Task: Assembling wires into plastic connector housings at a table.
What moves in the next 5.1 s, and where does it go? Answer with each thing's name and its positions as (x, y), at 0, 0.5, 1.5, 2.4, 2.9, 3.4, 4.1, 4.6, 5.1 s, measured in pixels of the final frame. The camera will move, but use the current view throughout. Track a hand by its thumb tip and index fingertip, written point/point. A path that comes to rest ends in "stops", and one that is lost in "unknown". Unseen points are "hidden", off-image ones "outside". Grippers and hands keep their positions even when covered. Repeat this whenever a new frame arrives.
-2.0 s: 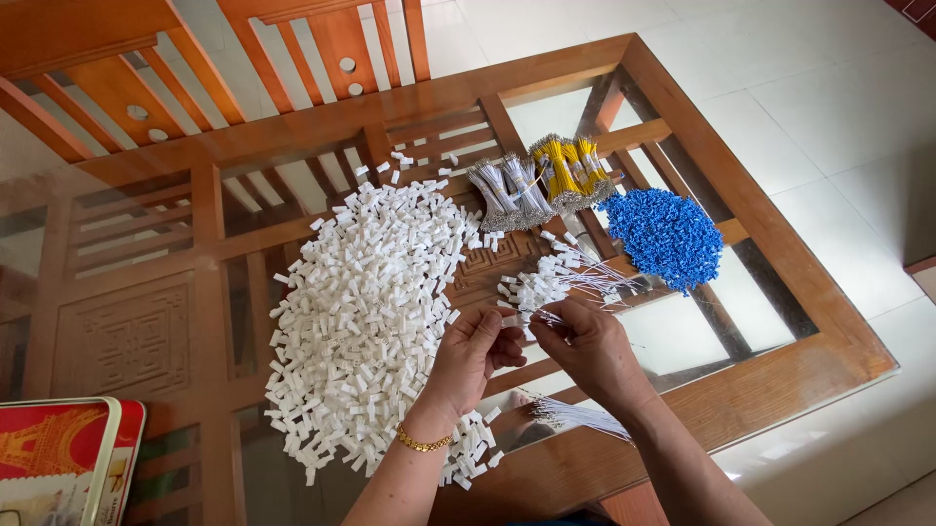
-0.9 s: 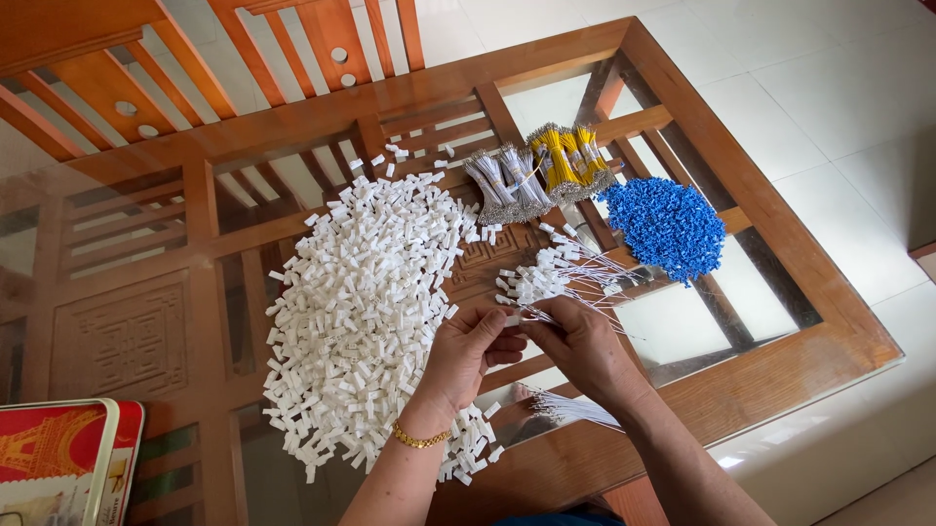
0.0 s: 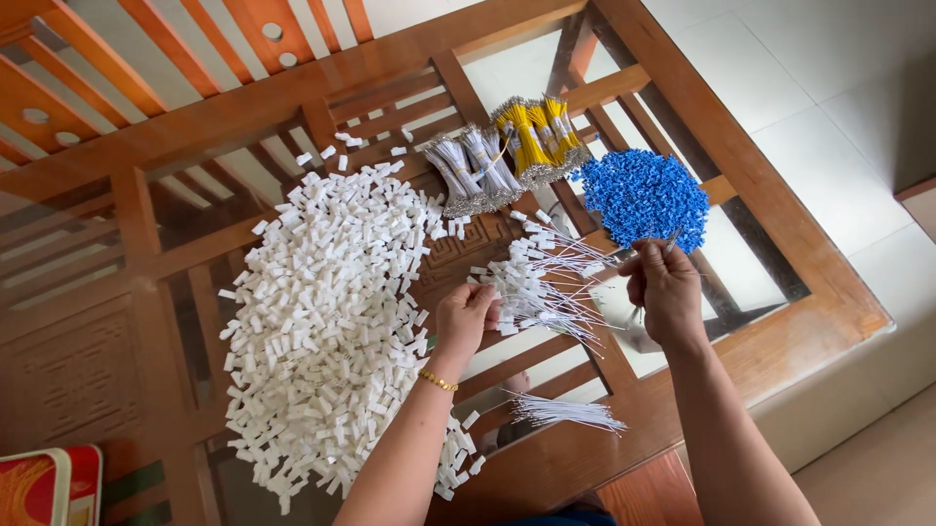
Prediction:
small bunch of thin white wires: (641, 281) (585, 271) (536, 339) (558, 322) (547, 327) (523, 328) (504, 349) stops
left hand: (492, 289)/(495, 294) (553, 362)/(553, 354) (473, 388)/(481, 383) (422, 321)/(416, 326) (415, 326)/(417, 334) (454, 340)/(465, 324) (456, 350)/(456, 339) (451, 350)/(455, 339) (459, 346)/(460, 339)
right hand: (654, 243)/(639, 245) (576, 257)/(561, 263) (512, 336)/(505, 343) (541, 315)/(534, 314) (524, 323)/(521, 329) (497, 346)/(501, 343) (487, 363)/(489, 347) (486, 363)/(487, 353) (479, 361)/(479, 351)

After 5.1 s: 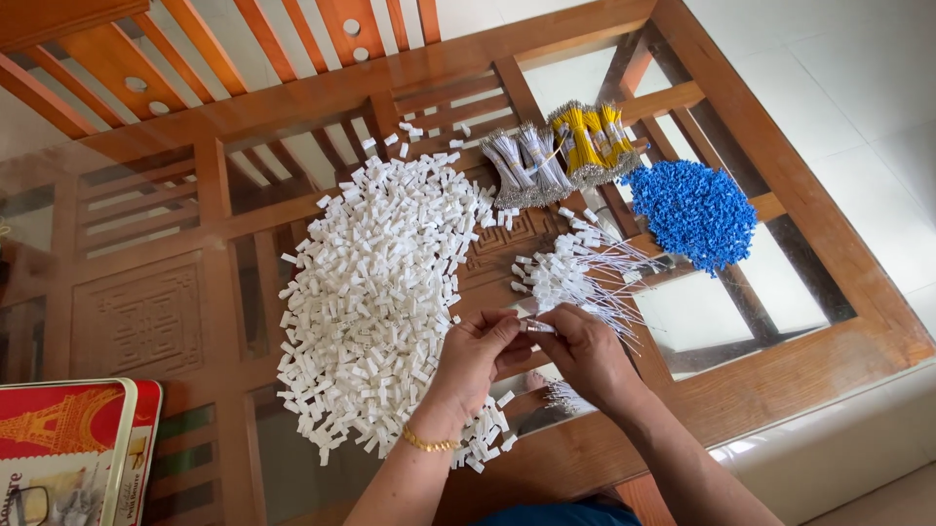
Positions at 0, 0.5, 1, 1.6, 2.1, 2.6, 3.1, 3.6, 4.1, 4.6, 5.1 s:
white plastic connector housing: (525, 324) (573, 279) hidden hidden hidden hidden hidden hidden hidden hidden hidden
white plastic connector housing: hidden hidden hidden (528, 325) (516, 320) (520, 320) (524, 324) (526, 317) (574, 284) hidden hidden
small bunch of thin white wires: (553, 329) (610, 294) (574, 334) (566, 325) (569, 324) (560, 329) (557, 330) (559, 326) (607, 297) (566, 336) (561, 332)
left hand: (516, 321)/(515, 316) (499, 377)/(492, 358) (522, 387)/(511, 386) (526, 329)/(531, 328) (505, 317)/(506, 307) (509, 322)/(505, 311) (512, 322)/(506, 316) (517, 316)/(512, 309) (499, 393)/(490, 372) (516, 345)/(516, 344) (527, 336)/(533, 341)
right hand: (535, 336)/(535, 327) (586, 289)/(586, 275) (553, 336)/(555, 338) (552, 322)/(544, 334) (548, 335)/(551, 332) (540, 335)/(547, 324) (539, 338)/(542, 328) (540, 328)/(552, 324) (587, 290)/(587, 287) (550, 343)/(552, 346) (549, 334)/(548, 340)

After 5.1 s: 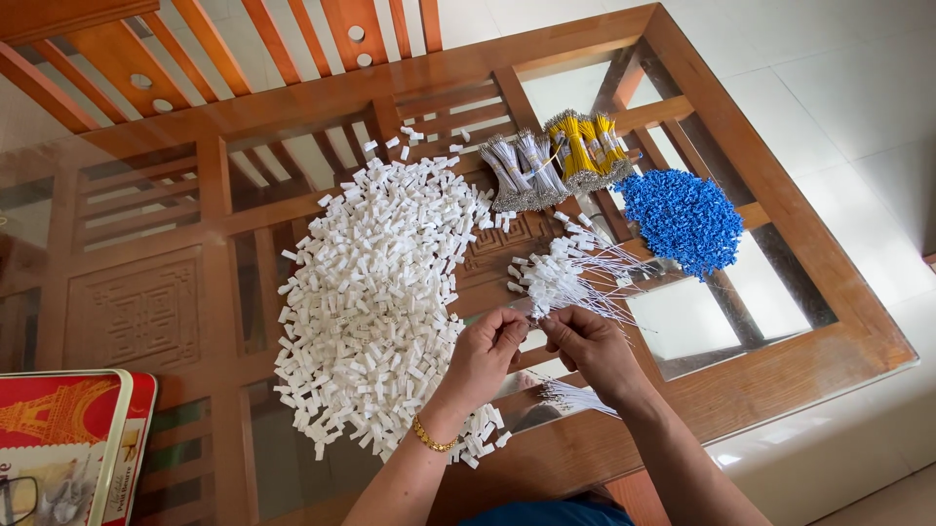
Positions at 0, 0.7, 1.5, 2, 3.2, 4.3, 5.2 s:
white plastic connector housing: (524, 321) (526, 318) (525, 315) (519, 315) (539, 288) hidden hidden
small bunch of thin white wires: (559, 321) (559, 320) (559, 317) (560, 317) (567, 302) (550, 316) (559, 311)
left hand: (526, 325)/(530, 330) (524, 313)/(527, 325) (521, 314)/(528, 314) (510, 321)/(515, 311) (491, 303)/(488, 289) (519, 315)/(524, 311) (501, 298)/(505, 294)
right hand: (547, 323)/(545, 330) (538, 326)/(543, 333) (532, 327)/(537, 330) (543, 325)/(547, 323) (545, 301)/(550, 302) (533, 325)/(534, 324) (538, 321)/(542, 323)

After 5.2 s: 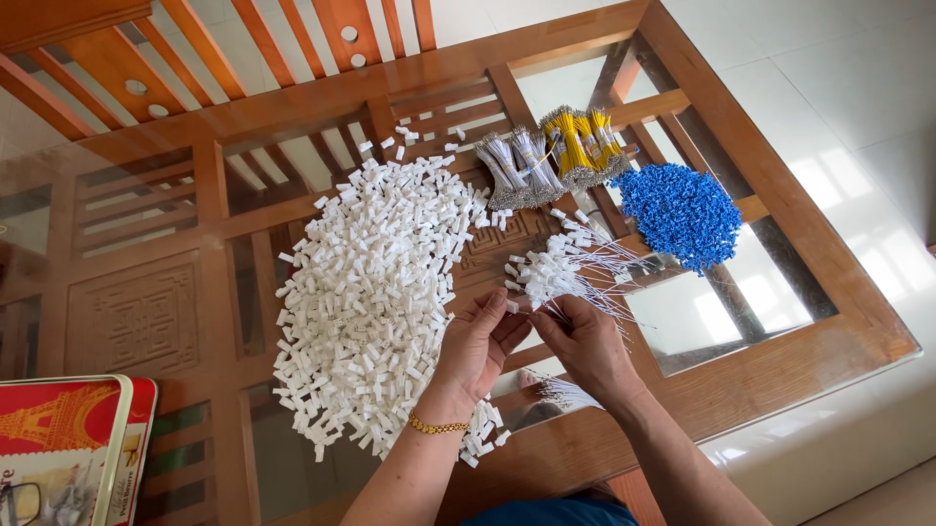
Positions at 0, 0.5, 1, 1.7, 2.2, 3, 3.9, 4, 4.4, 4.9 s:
white plastic connector housing: (512, 305) (510, 306) (518, 310) (537, 284) hidden hidden hidden hidden hidden hidden
small bunch of thin white wires: (556, 310) (555, 311) (555, 310) (566, 295) (578, 297) (544, 321) (552, 316) stops
left hand: (498, 297)/(502, 293) (494, 294)/(498, 294) (505, 305)/(503, 303) (515, 300)/(502, 298) (498, 348)/(492, 347) (516, 317)/(517, 317) (506, 316)/(510, 306) (507, 318)/(509, 305) (507, 322)/(511, 307) (514, 320)/(519, 307)
right hand: (534, 320)/(539, 322) (534, 320)/(538, 321) (535, 318)/(538, 324) (543, 292)/(552, 304) (565, 296)/(562, 298) (536, 322)/(530, 327) stops

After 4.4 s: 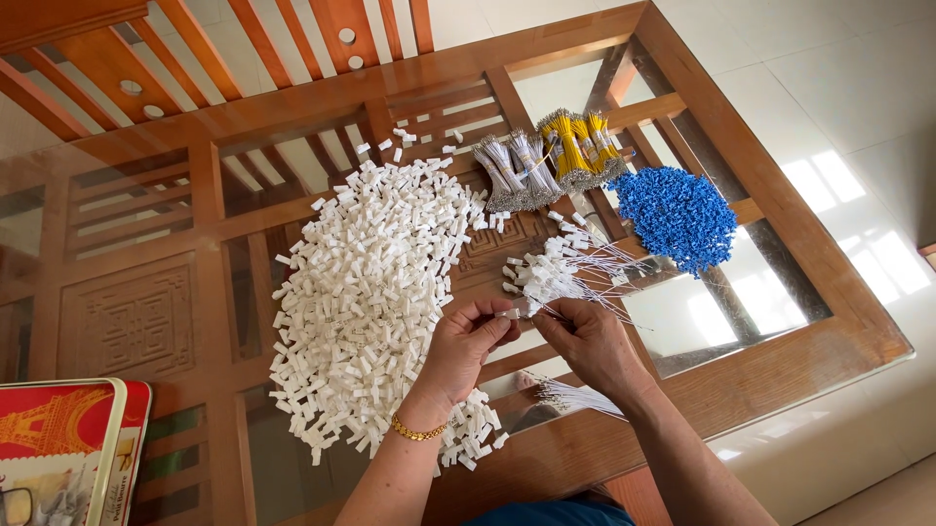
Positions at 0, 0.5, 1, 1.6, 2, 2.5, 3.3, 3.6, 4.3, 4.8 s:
white plastic connector housing: (512, 314) (518, 316) (525, 320) (550, 276) hidden hidden hidden hidden hidden hidden
small bunch of thin white wires: (551, 311) (549, 309) (548, 314) (580, 283) (580, 311) (563, 312) (565, 301) (557, 314) stops
left hand: (507, 320)/(510, 306) (513, 318)/(519, 306) (526, 324)/(524, 312) (468, 343)/(458, 330) (464, 330)/(462, 334) (480, 310)/(479, 302) (513, 311)/(518, 294) (511, 314)/(519, 300) stops
right hand: (538, 322)/(537, 328) (537, 315)/(533, 326) (535, 323)/(536, 328) (567, 282)/(566, 276) (566, 306)/(567, 307) (545, 317)/(551, 313) (552, 311)/(553, 304) (543, 321)/(546, 314) (540, 321)/(540, 320) (535, 321)/(533, 326)

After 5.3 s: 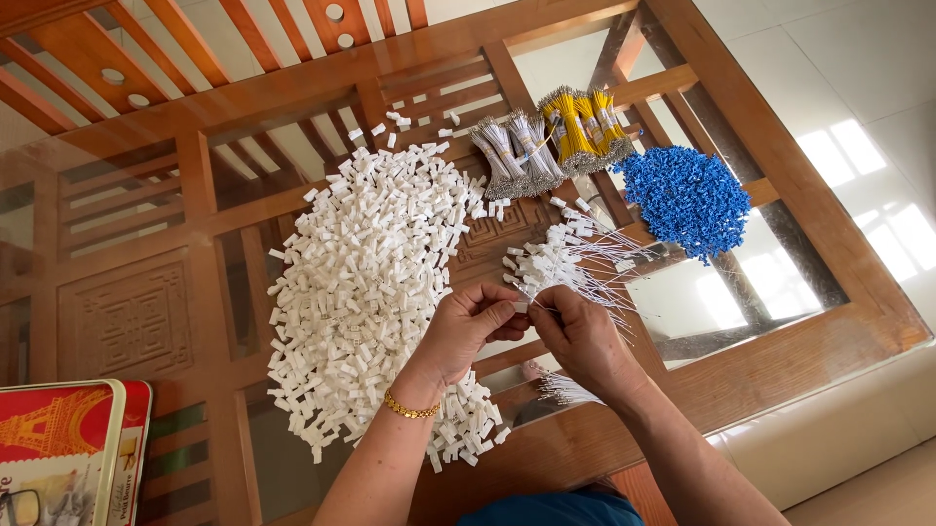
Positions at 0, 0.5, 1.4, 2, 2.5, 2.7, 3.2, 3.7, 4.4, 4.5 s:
white plastic connector housing: (521, 305) (544, 274) hidden hidden hidden hidden hidden hidden hidden hidden
small bunch of thin white wires: (548, 305) (572, 278) (538, 302) (535, 306) (537, 308) (536, 311) (533, 310) (549, 293) hidden hidden
left hand: (511, 304)/(516, 297) (451, 310)/(457, 305) (454, 324)/(457, 332) (499, 309)/(503, 297) (497, 308)/(501, 291) (504, 310)/(507, 293) (504, 310)/(506, 295) (496, 294)/(498, 271) (462, 326)/(460, 328) (467, 327)/(464, 326)
right hand: (530, 314)/(534, 312) (557, 280)/(556, 275) (533, 307)/(533, 302) (521, 316)/(525, 310) (527, 314)/(530, 311) (523, 315)/(523, 314) (524, 318)/(524, 312) (540, 294)/(539, 288) (568, 394)/(578, 375) (560, 389)/(576, 380)

